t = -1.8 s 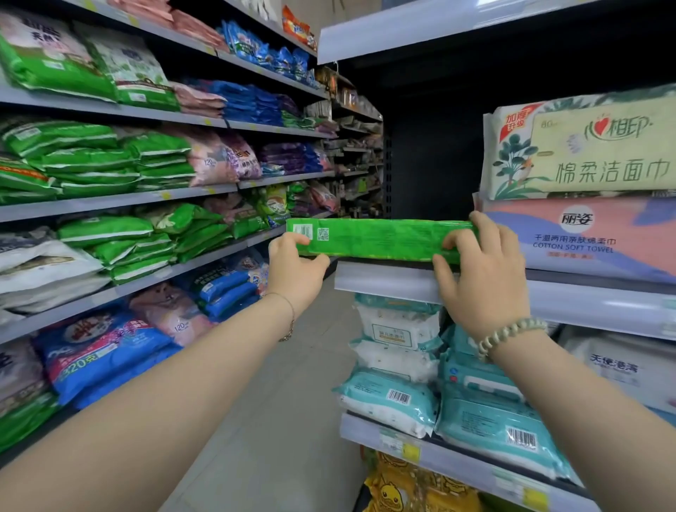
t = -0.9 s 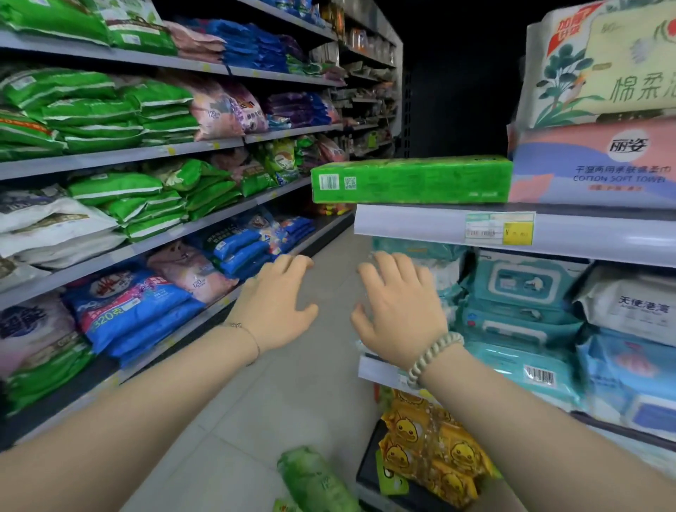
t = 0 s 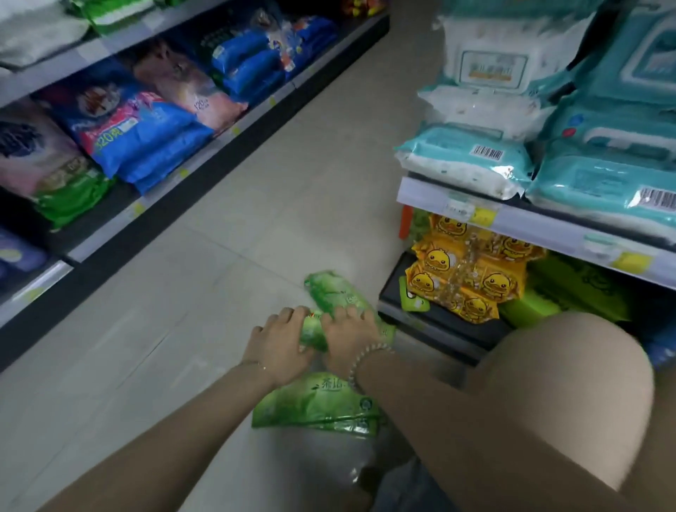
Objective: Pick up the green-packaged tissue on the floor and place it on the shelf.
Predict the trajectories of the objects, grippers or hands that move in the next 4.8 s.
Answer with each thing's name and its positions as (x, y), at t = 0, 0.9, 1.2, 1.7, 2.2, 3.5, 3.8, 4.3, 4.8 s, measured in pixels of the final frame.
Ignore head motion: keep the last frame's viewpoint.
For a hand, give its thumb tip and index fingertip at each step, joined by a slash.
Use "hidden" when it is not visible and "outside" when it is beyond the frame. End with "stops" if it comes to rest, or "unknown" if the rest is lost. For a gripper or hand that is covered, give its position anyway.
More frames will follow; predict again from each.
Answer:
green tissue pack: (315, 401) (311, 389) (314, 389) (315, 388) (319, 392) (297, 292) (290, 253) (300, 185) (322, 95)
left hand: (314, 341)/(309, 309) (288, 415)/(273, 397) (280, 415)/(264, 405) (289, 416)/(260, 408) (283, 402)/(259, 410) (242, 314)/(228, 299) (227, 275)/(208, 262) (215, 213)/(193, 196) (203, 121)/(170, 97)
right hand: (321, 345)/(326, 315) (330, 402)/(336, 378) (342, 405)/(355, 382) (344, 409)/(364, 382) (345, 401)/(369, 381) (335, 302)/(359, 272) (338, 266)/(363, 233) (363, 203)/(389, 159) (424, 123)/(449, 46)

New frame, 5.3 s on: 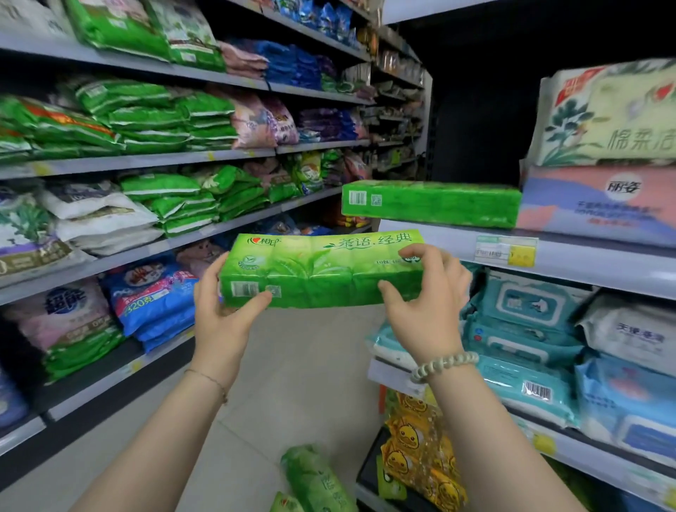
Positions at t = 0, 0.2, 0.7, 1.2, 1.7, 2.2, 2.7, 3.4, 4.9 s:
green tissue pack: (323, 269) (344, 247) (395, 175) (415, 174) (422, 169) stops
left hand: (269, 293)/(239, 253) (288, 258)/(254, 223) (341, 166)/(307, 149) (358, 175)/(344, 175) (351, 228)/(342, 208) (334, 294)/(331, 263) (315, 399)/(312, 368) (297, 490)/(291, 457) outside
right hand: (382, 281)/(398, 254) (399, 256)/(423, 229) (455, 172)/(487, 150) (471, 173)/(489, 168) (439, 216)/(449, 196) (371, 300)/(370, 276) (329, 408)/(329, 379) (303, 486)/(307, 457) outside

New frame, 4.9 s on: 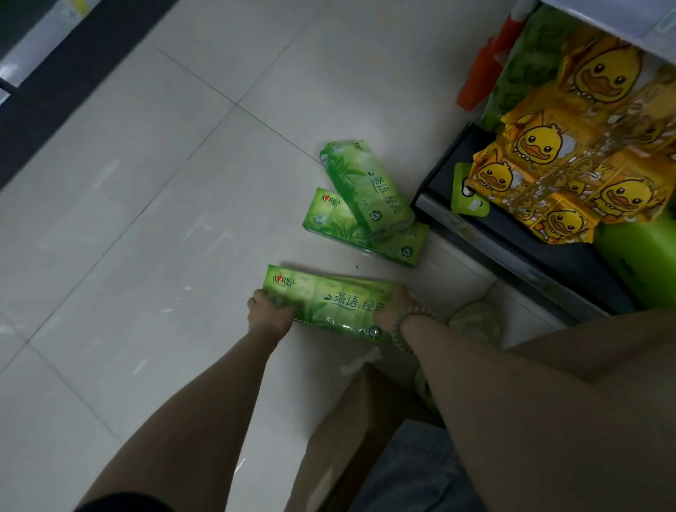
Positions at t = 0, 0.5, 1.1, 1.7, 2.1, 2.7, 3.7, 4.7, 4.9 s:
green tissue pack: (331, 303) (327, 300) (332, 296) (327, 242) (337, 193) outside hidden hidden hidden
left hand: (293, 310)/(270, 297) (287, 302)/(262, 291) (288, 288)/(267, 282) (265, 227)/(257, 219) (246, 175)/(241, 166) outside unknown
right hand: (381, 311)/(398, 291) (362, 311)/(367, 316) (364, 299)/(376, 302) (369, 232)/(381, 238) (400, 191)/(414, 180) (434, 123)/outside unknown

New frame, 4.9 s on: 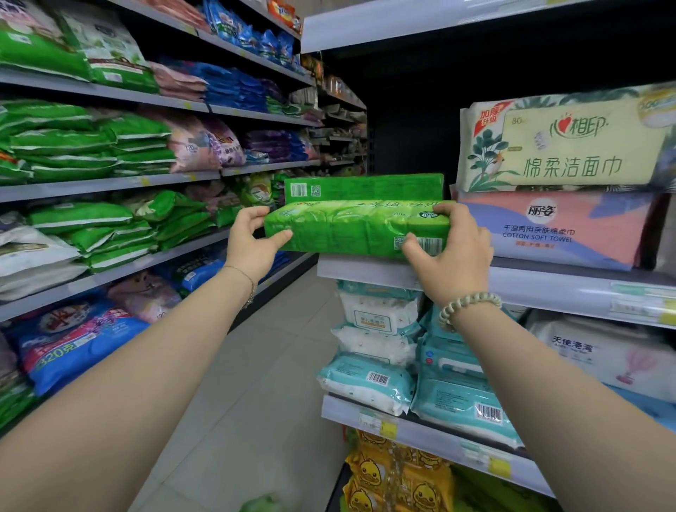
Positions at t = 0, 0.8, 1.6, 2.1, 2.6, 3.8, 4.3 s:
green tissue pack: (357, 228) (380, 225) stops
left hand: (289, 229)/(270, 211) (320, 225)/(302, 209) (285, 299)/(278, 270) (276, 405)/(274, 370) (246, 510)/(245, 474) outside outside
right hand: (408, 233)/(432, 209) (436, 229)/(462, 207) (363, 281)/(363, 259) (298, 409)/(295, 383) (272, 506)/(270, 476) outside outside

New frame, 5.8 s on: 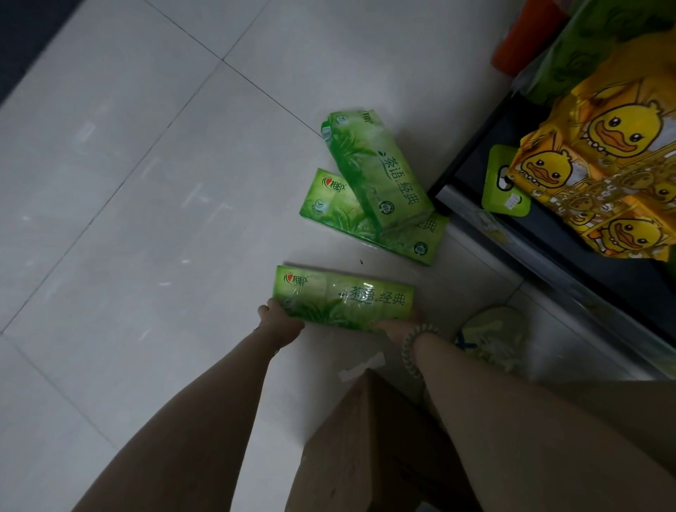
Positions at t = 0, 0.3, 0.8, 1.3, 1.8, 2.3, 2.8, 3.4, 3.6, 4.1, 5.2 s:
green tissue pack: (343, 300) (345, 292) (343, 303) (340, 279) (309, 221) hidden hidden hidden hidden hidden hidden
left hand: (299, 324)/(279, 307) (297, 303)/(280, 302) (284, 290)/(271, 289) (254, 247)/(245, 253) (159, 164)/(146, 166) unknown
right hand: (376, 321)/(396, 314) (383, 308)/(387, 305) (384, 287)/(415, 277) (413, 251)/(441, 243) (396, 259)/(456, 156) unknown

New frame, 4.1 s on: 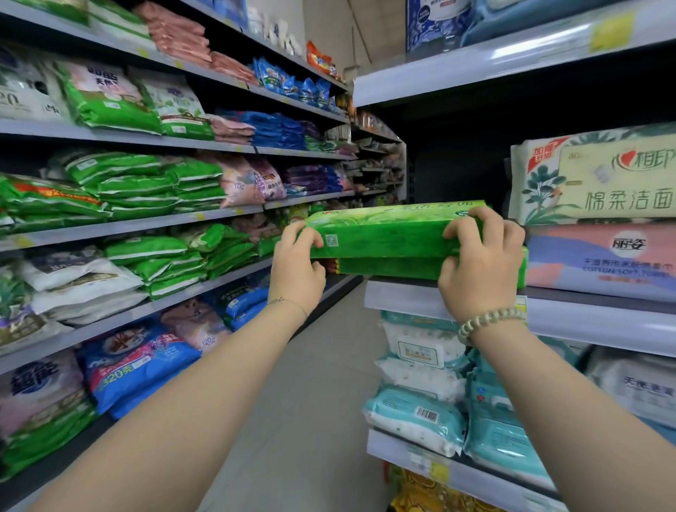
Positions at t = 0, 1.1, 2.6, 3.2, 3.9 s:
green tissue pack: (393, 232) (419, 225) hidden hidden hidden
left hand: (312, 262)/(319, 248) (330, 353)/(331, 320) outside outside outside
right hand: (463, 263)/(452, 238) (367, 344)/(373, 312) outside outside outside

